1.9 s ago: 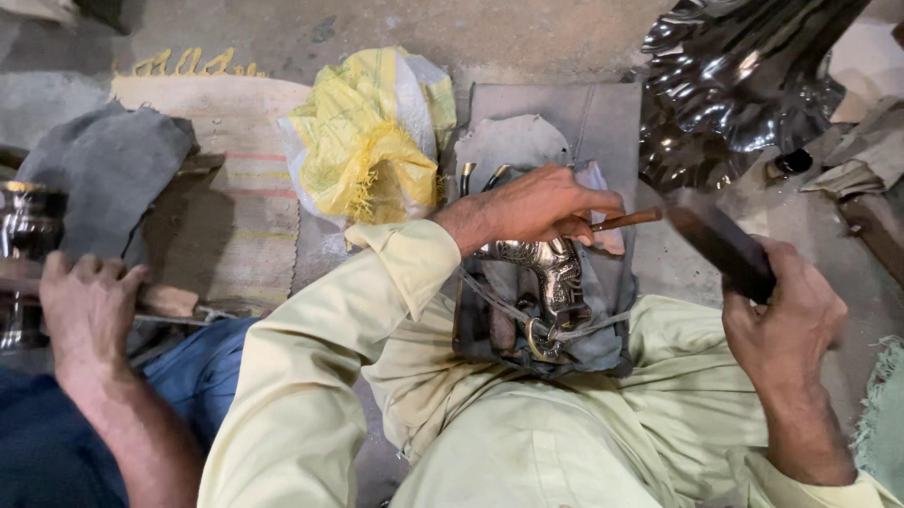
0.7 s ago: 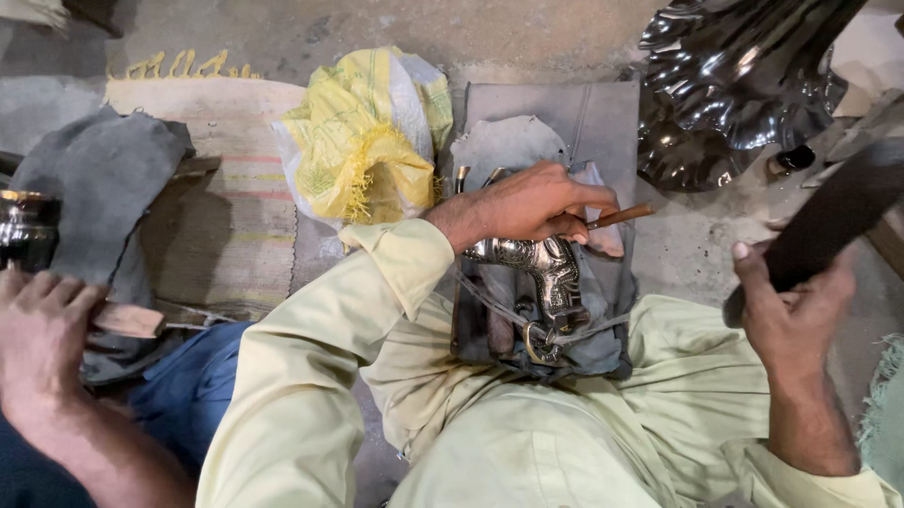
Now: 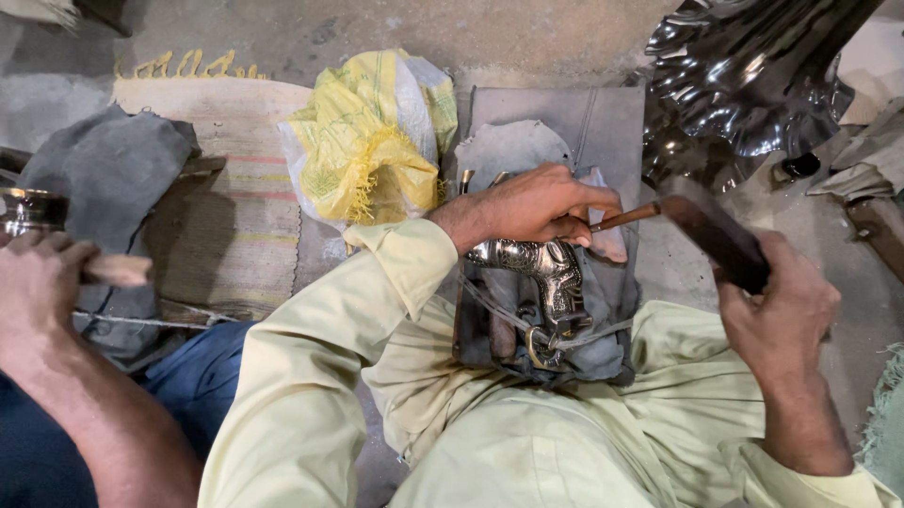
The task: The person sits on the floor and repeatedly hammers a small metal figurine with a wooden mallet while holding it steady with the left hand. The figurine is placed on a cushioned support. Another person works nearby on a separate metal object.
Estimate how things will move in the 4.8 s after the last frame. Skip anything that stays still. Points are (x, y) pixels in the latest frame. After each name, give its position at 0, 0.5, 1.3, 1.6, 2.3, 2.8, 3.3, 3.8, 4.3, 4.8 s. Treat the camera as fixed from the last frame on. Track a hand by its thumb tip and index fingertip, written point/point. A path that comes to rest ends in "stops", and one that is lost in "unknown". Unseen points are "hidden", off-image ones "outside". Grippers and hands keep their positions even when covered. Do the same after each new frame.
dark wooden mallet stick: (720, 243) (823, 240) (737, 256) (813, 238) (675, 275) (672, 151) (669, 146) (690, 150) (667, 154) (677, 117)
small rusty chisel: (621, 219) (624, 226) (624, 228) (625, 229) (544, 204) (543, 201) (552, 205) (558, 207) (563, 209) (565, 208)
left hand: (591, 245)/(610, 217) (587, 249)/(617, 219) (584, 255)/(613, 226) (586, 255)/(616, 224) (562, 230)/(541, 202) (560, 218)/(538, 195) (562, 219)/(541, 201) (567, 229)/(552, 199) (560, 227)/(552, 197) (559, 225)/(558, 199)
right hand: (721, 262)/(747, 242) (733, 265)/(761, 255) (744, 283)/(766, 266) (736, 276)/(764, 261) (657, 318)/(663, 291) (698, 162)/(688, 128) (706, 166)/(681, 123) (724, 180)/(707, 130) (730, 184)/(711, 131) (728, 156)/(734, 118)

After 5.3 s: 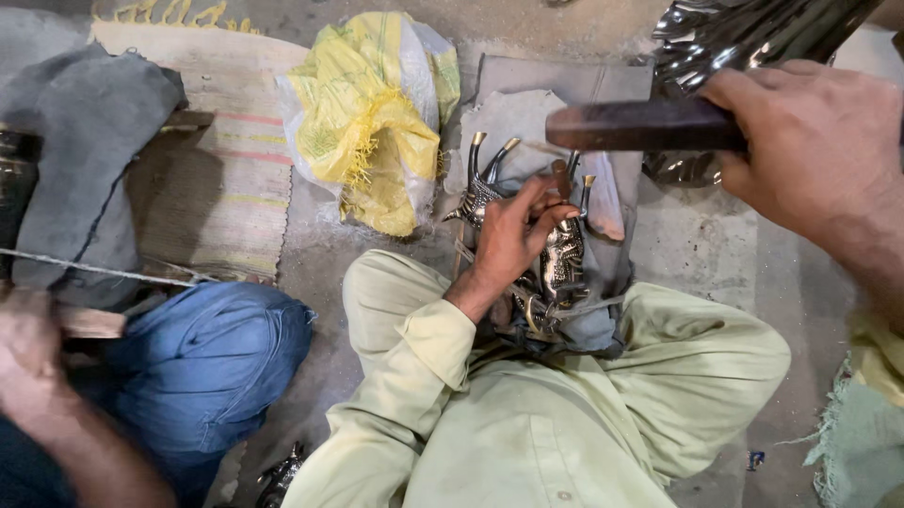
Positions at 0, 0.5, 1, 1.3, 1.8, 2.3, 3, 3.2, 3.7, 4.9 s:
dark wooden mallet stick: (685, 124) (697, 120) (688, 135) (691, 140) (688, 146) (712, 93) (655, 126) (638, 99) (640, 74) (667, 114)
small rusty chisel: (562, 186) (567, 183) (570, 186) (562, 190) (569, 192) (571, 185) (535, 178) (532, 170) (535, 165) (524, 160)
left hand: (562, 208)/(558, 177) (565, 207)/(560, 178) (563, 207)/(562, 175) (561, 210)/(558, 186) (566, 214)/(564, 184) (565, 207)/(564, 178) (557, 190)/(533, 183) (554, 189)/(530, 178) (559, 185)/(533, 177) (549, 188)/(537, 167)
right hand: (725, 157)/(722, 106) (717, 153)/(711, 115) (741, 152)/(730, 109) (740, 167)/(731, 119) (723, 170)/(714, 126) (717, 134)/(734, 94) (664, 149)/(653, 99) (675, 119)/(644, 75) (676, 112)/(661, 60) (698, 148)/(695, 97)

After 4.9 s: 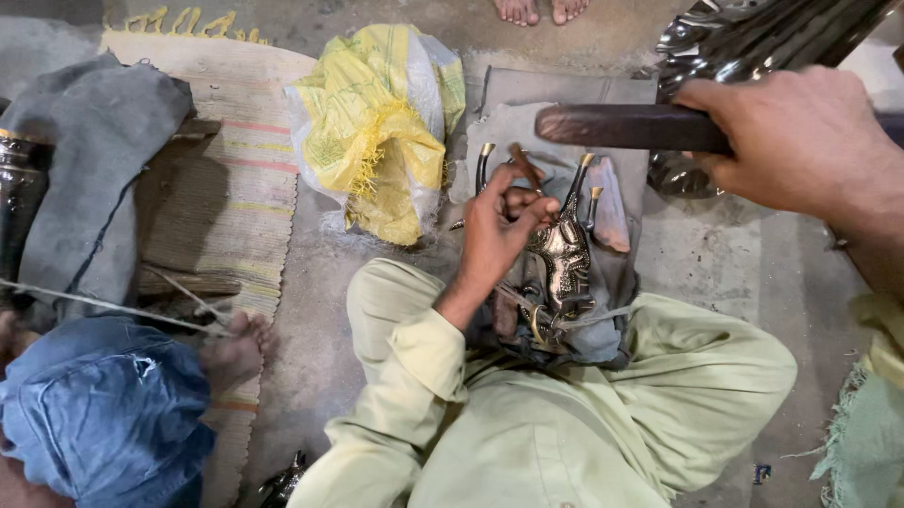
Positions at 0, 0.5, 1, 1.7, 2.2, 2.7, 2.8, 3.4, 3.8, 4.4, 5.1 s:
dark wooden mallet stick: (671, 127) (696, 140) (706, 131) (760, 125) (706, 181) (768, 144) (698, 181) (698, 207) (746, 177) (697, 203) (709, 219)
small rusty chisel: (528, 171) (575, 184) (578, 188) (581, 204) (586, 203) (583, 200) (581, 199) (587, 212) (590, 216) (582, 208) (589, 226)
left hand: (553, 198)/(542, 178) (572, 216)/(568, 187) (570, 215)/(571, 183) (566, 223)/(578, 192) (561, 222)/(579, 193) (571, 222)/(578, 189) (570, 223)/(578, 191) (560, 232)/(580, 202) (568, 235)/(583, 206) (568, 228)/(581, 197) (562, 242)/(586, 213)
right hand: (703, 161)/(699, 110) (726, 169)/(736, 124) (740, 171)/(751, 128) (735, 174)/(767, 142) (746, 201)/(744, 171) (753, 197)/(780, 165) (762, 220)/(757, 170) (742, 219)/(742, 187) (747, 209)/(772, 175) (749, 229)/(753, 201) (738, 236)/(736, 202)

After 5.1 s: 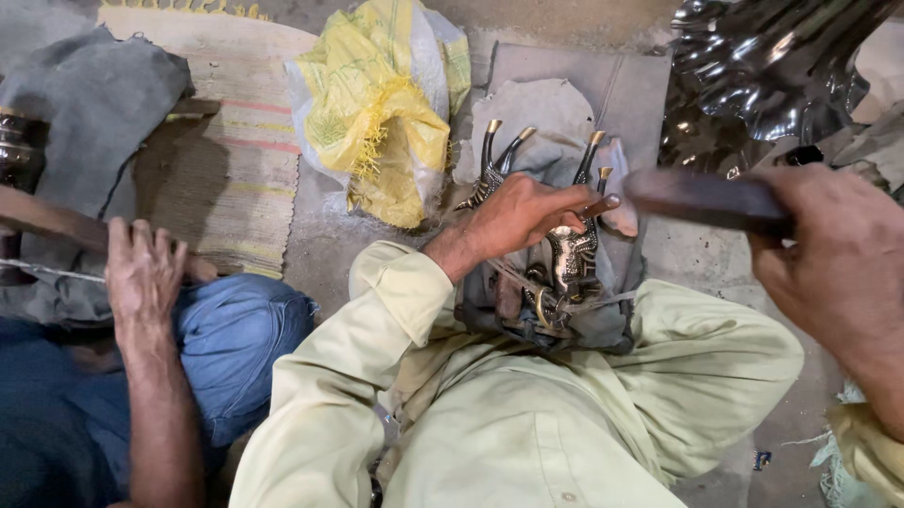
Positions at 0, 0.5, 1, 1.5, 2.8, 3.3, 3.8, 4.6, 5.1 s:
dark wooden mallet stick: (720, 202) (726, 196) (720, 199) (741, 202) (812, 195) (766, 202) (695, 218) (700, 220) (661, 320)
small rusty chisel: (596, 209) (600, 210) (600, 203) (595, 215) (601, 212) (587, 219) (584, 220) (543, 175) (541, 191)
left hand: (568, 226)/(593, 196) (568, 224)/(600, 198) (576, 222)/(599, 191) (571, 227)/(594, 202) (569, 226)/(600, 200) (569, 235)/(588, 203) (563, 233)/(585, 205) (552, 202)/(549, 174) (558, 222)/(553, 187)
right hand: (750, 219)/(750, 183) (764, 220)/(767, 197) (771, 231)/(778, 193) (738, 226)/(763, 198) (779, 230)/(812, 191) (755, 224)/(788, 190) (769, 254)/(757, 206) (707, 264)/(734, 227) (644, 314)/(634, 294)

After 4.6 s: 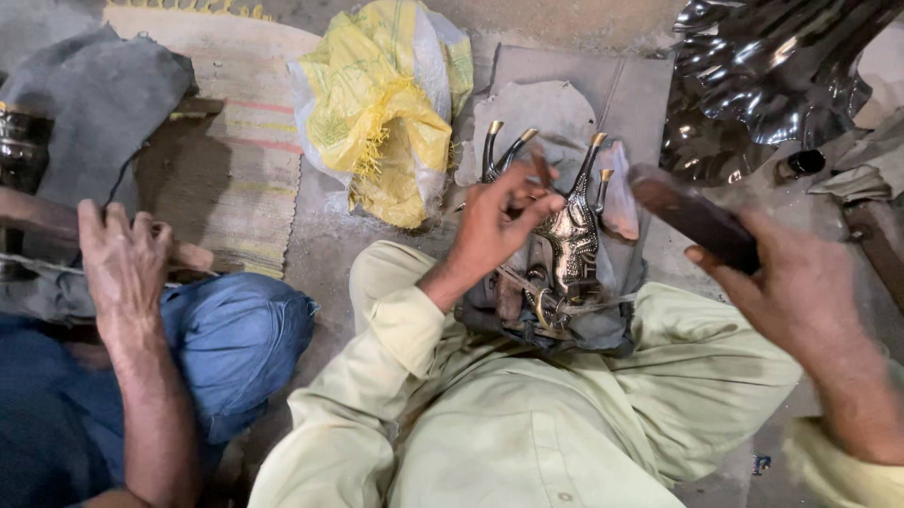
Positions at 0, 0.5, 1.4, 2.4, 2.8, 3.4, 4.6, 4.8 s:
dark wooden mallet stick: (701, 223) (662, 322) (701, 173) (693, 170) (678, 159) (676, 164) (733, 139) (716, 157)
small rusty chisel: (544, 176) (542, 193) (572, 197) (567, 199) (555, 201) (562, 203) (574, 205) (575, 205)
left hand: (553, 204)/(550, 176) (559, 223)/(554, 189) (571, 211)/(566, 183) (564, 215)/(565, 185) (563, 214)/(550, 189) (565, 215)/(556, 188) (559, 220)/(572, 195) (558, 221)/(573, 192)
right hand: (708, 267)/(735, 230) (644, 317)/(634, 297) (741, 194)/(736, 136) (767, 193)/(751, 147) (746, 180)/(725, 128) (758, 173)/(741, 129) (761, 173)/(766, 150) (761, 185)/(758, 150)

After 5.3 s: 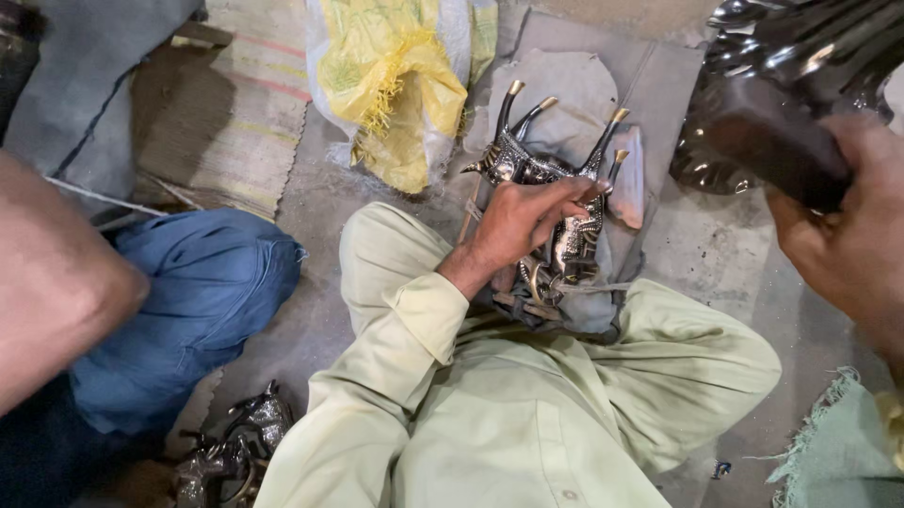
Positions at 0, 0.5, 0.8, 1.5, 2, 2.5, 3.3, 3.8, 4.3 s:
dark wooden mallet stick: (780, 141) (708, 186) (745, 180) (731, 264) (685, 279) (644, 128) (634, 10) (634, 9) (645, 36)
small rusty chisel: (590, 192) (590, 197) (595, 200) (514, 133) (541, 131) (542, 133) stops
left hand: (555, 213)/(584, 179) (554, 212)/(589, 180) (554, 215)/(592, 184) (531, 170)/(524, 142) (569, 163)/(553, 129) (570, 159)/(546, 148) (568, 164)/(545, 150) stops
right hand: (760, 188)/(769, 160) (773, 200)/(773, 172) (766, 207)/(784, 168) (688, 284)/(698, 259) (667, 285)/(661, 261) (669, 162)/(674, 113) (655, 38)/(623, 11) (653, 39)/outside (661, 56)/(614, 22)

